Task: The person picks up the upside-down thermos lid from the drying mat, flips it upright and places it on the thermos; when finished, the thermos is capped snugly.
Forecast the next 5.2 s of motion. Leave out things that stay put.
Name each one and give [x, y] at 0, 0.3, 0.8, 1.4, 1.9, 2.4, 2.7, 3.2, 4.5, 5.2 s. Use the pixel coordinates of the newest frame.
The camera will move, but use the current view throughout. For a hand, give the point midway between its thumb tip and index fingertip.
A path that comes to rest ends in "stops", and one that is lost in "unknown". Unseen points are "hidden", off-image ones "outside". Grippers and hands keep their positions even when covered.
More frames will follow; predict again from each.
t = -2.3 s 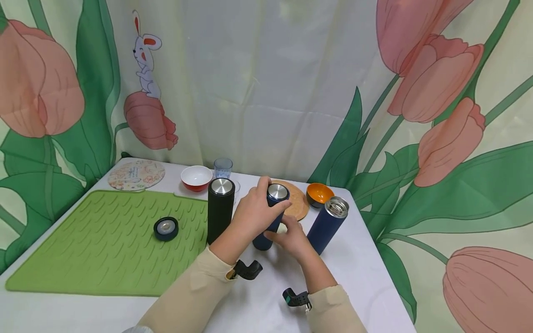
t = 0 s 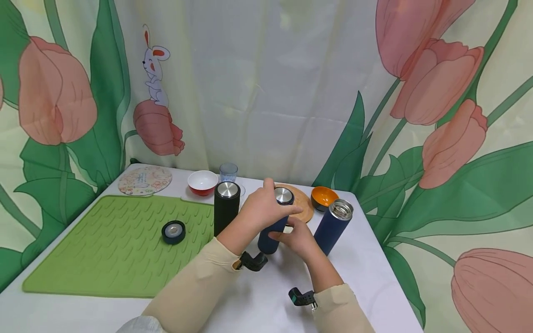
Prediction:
navy thermos lid with black top: [173, 232] [173, 232] [173, 232] [173, 232] [173, 232] [173, 232] [173, 232] [176, 234] [207, 240] [260, 257]
left hand: [289, 198] [291, 201] [291, 199] [291, 200] [290, 197] [274, 212] [241, 243] [192, 227] [210, 242] [261, 261]
right hand: [275, 227] [275, 226] [276, 227] [274, 226] [275, 226] [280, 231] [288, 252] [291, 272] [282, 263] [263, 259]

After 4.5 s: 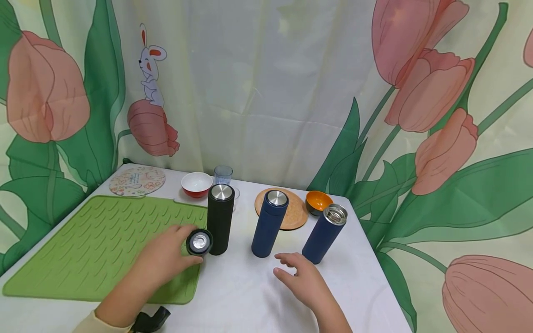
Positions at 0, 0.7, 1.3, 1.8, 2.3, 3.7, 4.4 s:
navy thermos lid with black top: [199, 242] [253, 260] [255, 261] [255, 260] [254, 262] [258, 255] [255, 258]
left hand: [202, 245] [254, 264] [256, 265] [253, 256] [256, 259] [261, 257] [260, 261]
right hand: [276, 267] [256, 262] [257, 263] [261, 262] [260, 265] [266, 256] [326, 231]

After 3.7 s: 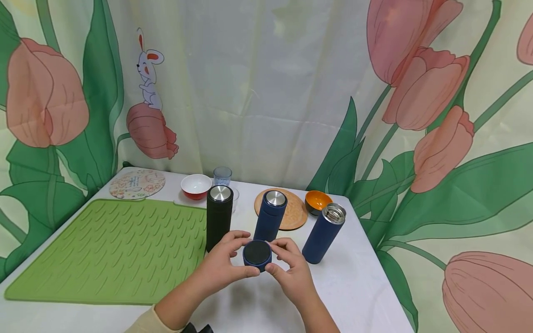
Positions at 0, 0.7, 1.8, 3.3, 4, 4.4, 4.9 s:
navy thermos lid with black top: [257, 255] [254, 258] [326, 232] [334, 208] stops
left hand: [261, 257] [260, 261] [332, 234] [339, 208] stops
right hand: [265, 256] [325, 230] [327, 232] [324, 232] stops

